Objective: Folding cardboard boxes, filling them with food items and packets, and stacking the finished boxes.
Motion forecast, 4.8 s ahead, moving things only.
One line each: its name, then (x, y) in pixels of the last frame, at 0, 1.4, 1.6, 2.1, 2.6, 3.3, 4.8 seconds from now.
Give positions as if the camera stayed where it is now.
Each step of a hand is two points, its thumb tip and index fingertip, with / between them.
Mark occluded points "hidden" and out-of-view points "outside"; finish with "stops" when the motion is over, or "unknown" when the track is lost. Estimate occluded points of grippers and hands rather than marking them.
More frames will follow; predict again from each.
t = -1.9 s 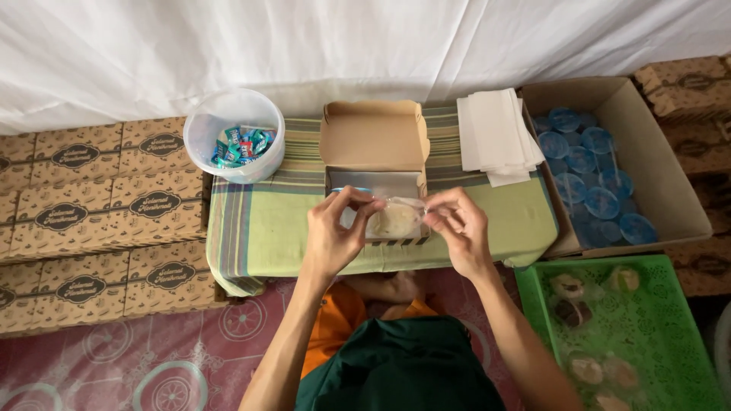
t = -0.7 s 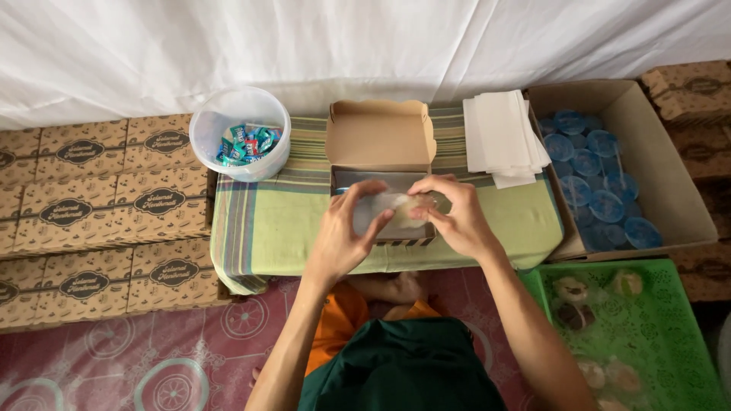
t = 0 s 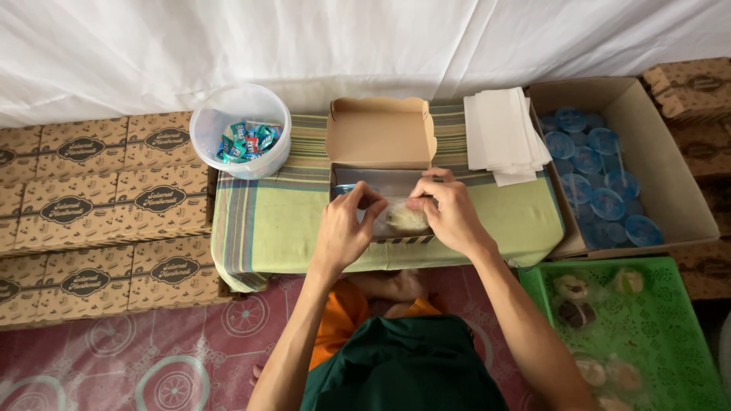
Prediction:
blue-edged snack packet: hidden outside outside outside (580, 217) (486, 196) (482, 199)
left hand: (386, 204)/(380, 204) (355, 204)/(348, 203) (357, 203)/(350, 201) (372, 208)/(368, 205) (383, 214)/(382, 205) (386, 208)/(385, 207) (386, 206)/(386, 206)
right hand: (411, 200)/(415, 204) outside outside outside (600, 269)/(582, 218) (470, 222)/(469, 182) (449, 233)/(469, 181)

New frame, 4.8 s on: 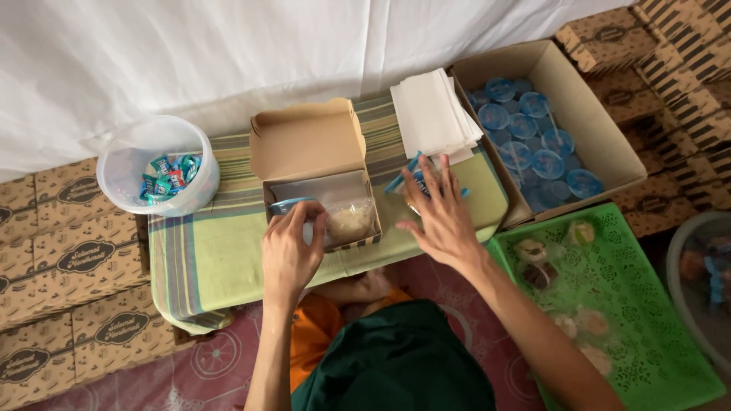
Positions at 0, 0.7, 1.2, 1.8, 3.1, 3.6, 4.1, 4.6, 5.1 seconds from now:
blue-edged snack packet: (420, 186) (416, 195) (380, 151) (326, 191) (321, 189) stops
left hand: (324, 216)/(324, 215) (323, 217)/(322, 216) (320, 217)/(321, 215) (313, 216)/(317, 214) (319, 216)/(318, 195) (324, 215)/(315, 187) (326, 216)/(315, 179) (179, 172)/(174, 163) (175, 145)/(171, 142)
right hand: (397, 225)/(404, 172) (419, 209)/(416, 152) (380, 155)/(416, 92) (350, 188)/(318, 180) (361, 187)/(343, 177) (360, 199)/(340, 173) (365, 203)/(340, 174) stops

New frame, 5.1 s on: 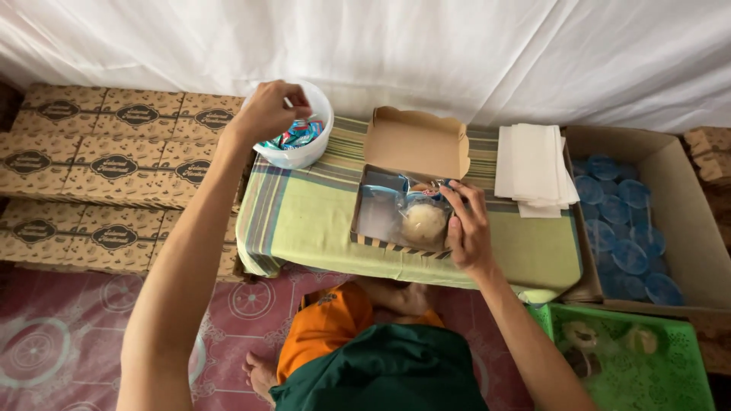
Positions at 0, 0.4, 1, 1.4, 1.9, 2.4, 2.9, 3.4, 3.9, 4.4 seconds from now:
patterned cardboard snack box: (411, 185) (411, 185) (411, 185) (411, 185) (411, 185) (409, 181) (413, 185) (408, 208) stops
small Relaxa candy: (299, 112) (373, 144) (425, 194) (423, 198) (424, 199) (424, 199) (424, 199) hidden hidden hidden
left hand: (310, 112)/(307, 109) (378, 158)/(383, 147) (430, 207)/(432, 182) (427, 208)/(423, 199) (376, 148)/(376, 127) (365, 152)/(369, 143) (353, 169)/(360, 154) (354, 174)/(365, 164) (356, 182)/(373, 166) (361, 190)/(373, 169)
right hand: (455, 219)/(438, 188) (453, 221)/(438, 189) (452, 216)/(440, 190) (452, 217)/(439, 191) (457, 219)/(448, 188) (455, 217)/(452, 186) (464, 215)/(463, 191) (481, 201)/(468, 203) (471, 201)/(455, 210) (473, 201)/(455, 211)

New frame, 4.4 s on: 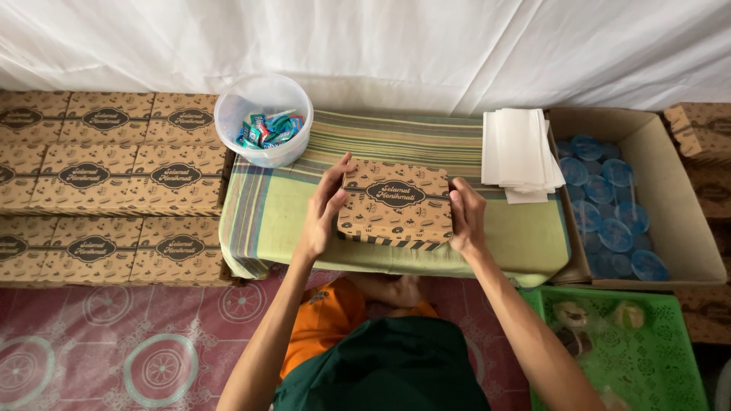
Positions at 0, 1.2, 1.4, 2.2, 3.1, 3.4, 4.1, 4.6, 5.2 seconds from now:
patterned cardboard snack box: (395, 203) (393, 204) (393, 204) (396, 203) (397, 202) (406, 208) (402, 211) (426, 205) (428, 211)
left hand: (345, 188)/(357, 166) (346, 195)/(355, 171) (353, 196)/(356, 172) (391, 209)/(380, 173) (406, 182)/(385, 159) (411, 190)/(392, 166) (377, 189)/(360, 181) (386, 208)/(372, 171) (447, 248)/(370, 217)
right hand: (460, 192)/(443, 203) (452, 195)/(444, 205) (450, 194)/(443, 203) (447, 196)/(446, 199) (452, 190)/(438, 188) (442, 193)/(436, 167) (449, 208)/(442, 189) (473, 189)/(467, 171) (481, 190)/(479, 173)

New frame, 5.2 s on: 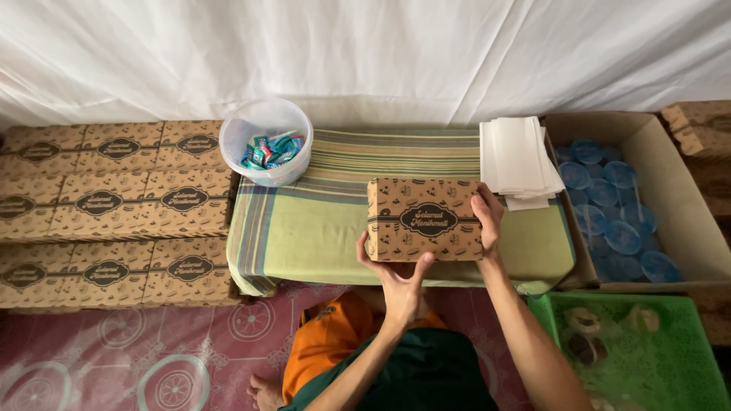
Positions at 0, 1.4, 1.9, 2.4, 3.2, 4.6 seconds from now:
patterned cardboard snack box: (426, 220) (107, 236) (84, 299) (48, 303) outside outside
left hand: (444, 256)/(369, 230) (64, 267)/(45, 293) (35, 323)/(24, 345) (50, 321)/(5, 345) (26, 299)/outside (22, 292)/outside
right hand: (477, 198)/(475, 181) (437, 212)/(430, 200) stops

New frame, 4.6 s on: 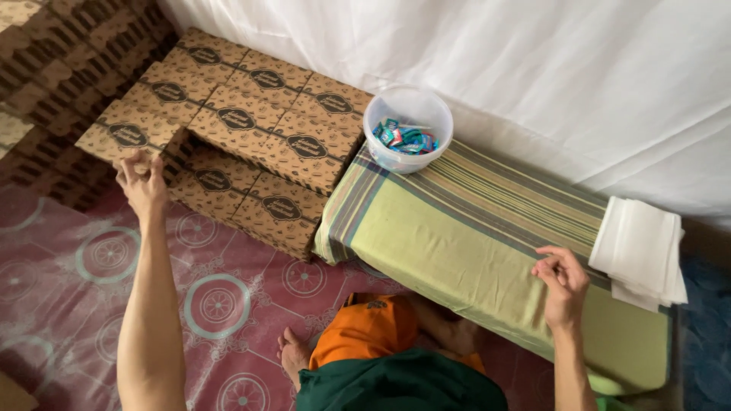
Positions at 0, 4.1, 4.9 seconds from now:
patterned cardboard snack box: (132, 138) hidden (248, 169)
patterned cardboard snack box: hidden outside (583, 253)
left hand: (157, 160)/(140, 155) (382, 205)/(375, 196) (391, 206)/(375, 198)
right hand: (541, 268)/(538, 254) (713, 345)/outside (524, 295)/(547, 281)

